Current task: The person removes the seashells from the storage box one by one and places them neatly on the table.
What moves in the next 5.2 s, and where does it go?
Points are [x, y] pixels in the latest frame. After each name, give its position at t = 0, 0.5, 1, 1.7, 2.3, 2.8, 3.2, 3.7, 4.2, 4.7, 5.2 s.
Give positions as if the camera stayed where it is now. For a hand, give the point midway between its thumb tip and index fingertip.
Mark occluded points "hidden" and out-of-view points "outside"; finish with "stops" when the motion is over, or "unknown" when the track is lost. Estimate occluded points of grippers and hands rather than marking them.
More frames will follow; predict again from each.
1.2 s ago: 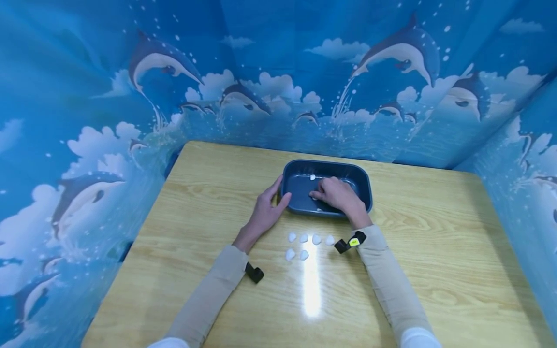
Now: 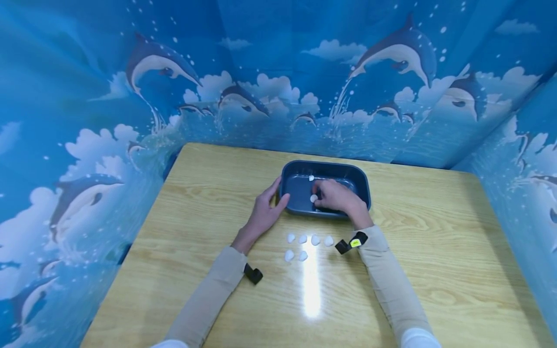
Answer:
round white seashell: [313, 198] [315, 200] [314, 197] [318, 213] [317, 250] [317, 256] stops
right hand: [312, 200] [313, 202] [315, 198] [318, 215] [318, 252] [317, 257] [318, 254] [323, 224] [324, 205] [324, 195] [313, 187]

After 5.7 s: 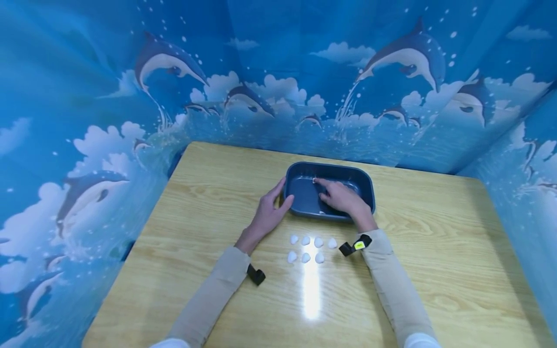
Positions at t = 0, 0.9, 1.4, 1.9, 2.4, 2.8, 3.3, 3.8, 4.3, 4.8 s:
small pointed white seashell: [314, 181] [318, 190] [319, 191] [319, 196] [320, 197] [320, 195] [317, 194] [316, 198] stops
right hand: [315, 187] [318, 191] [317, 191] [319, 194] [320, 195] [321, 194] [317, 195] [314, 198] [316, 199] [320, 198]

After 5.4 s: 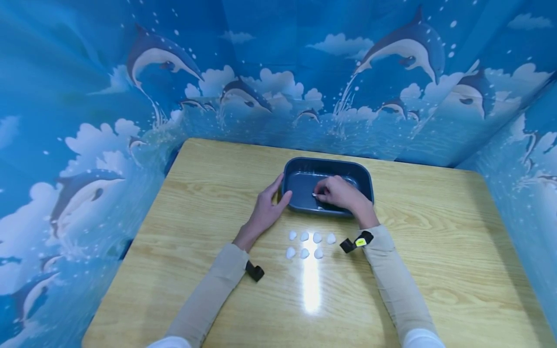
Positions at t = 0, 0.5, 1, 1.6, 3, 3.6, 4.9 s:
small pointed white seashell: [314, 195] [318, 191] [319, 190] [319, 191] [322, 190] [335, 202] [346, 240]
right hand: [314, 196] [320, 193] [318, 191] [318, 191] [323, 190] [336, 202] [347, 240]

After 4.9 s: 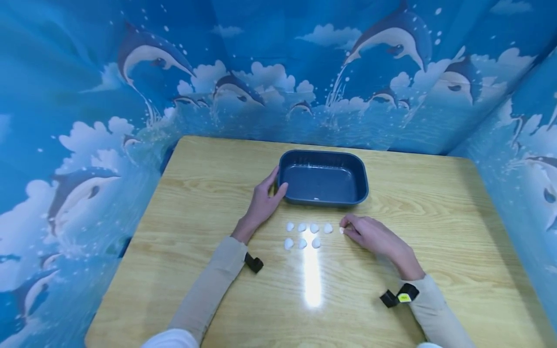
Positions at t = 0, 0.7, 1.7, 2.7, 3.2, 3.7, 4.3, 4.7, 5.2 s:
right hand: [343, 230] [336, 192] [340, 194] [302, 197] [297, 192] stops

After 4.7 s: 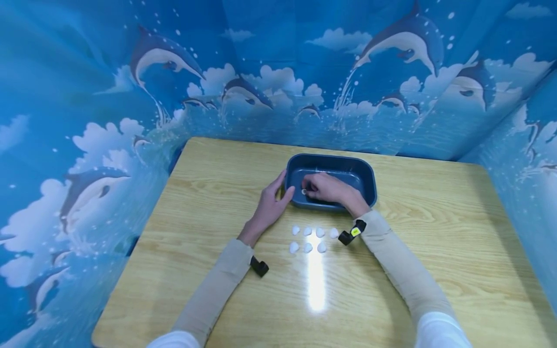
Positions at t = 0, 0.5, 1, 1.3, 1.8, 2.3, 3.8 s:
small white spiral seashell: [304, 191] [306, 193] [312, 192] [319, 191] [335, 188] [347, 203] [360, 235]
right hand: [303, 192] [305, 193] [310, 192] [318, 191] [334, 189] [349, 205] [362, 237]

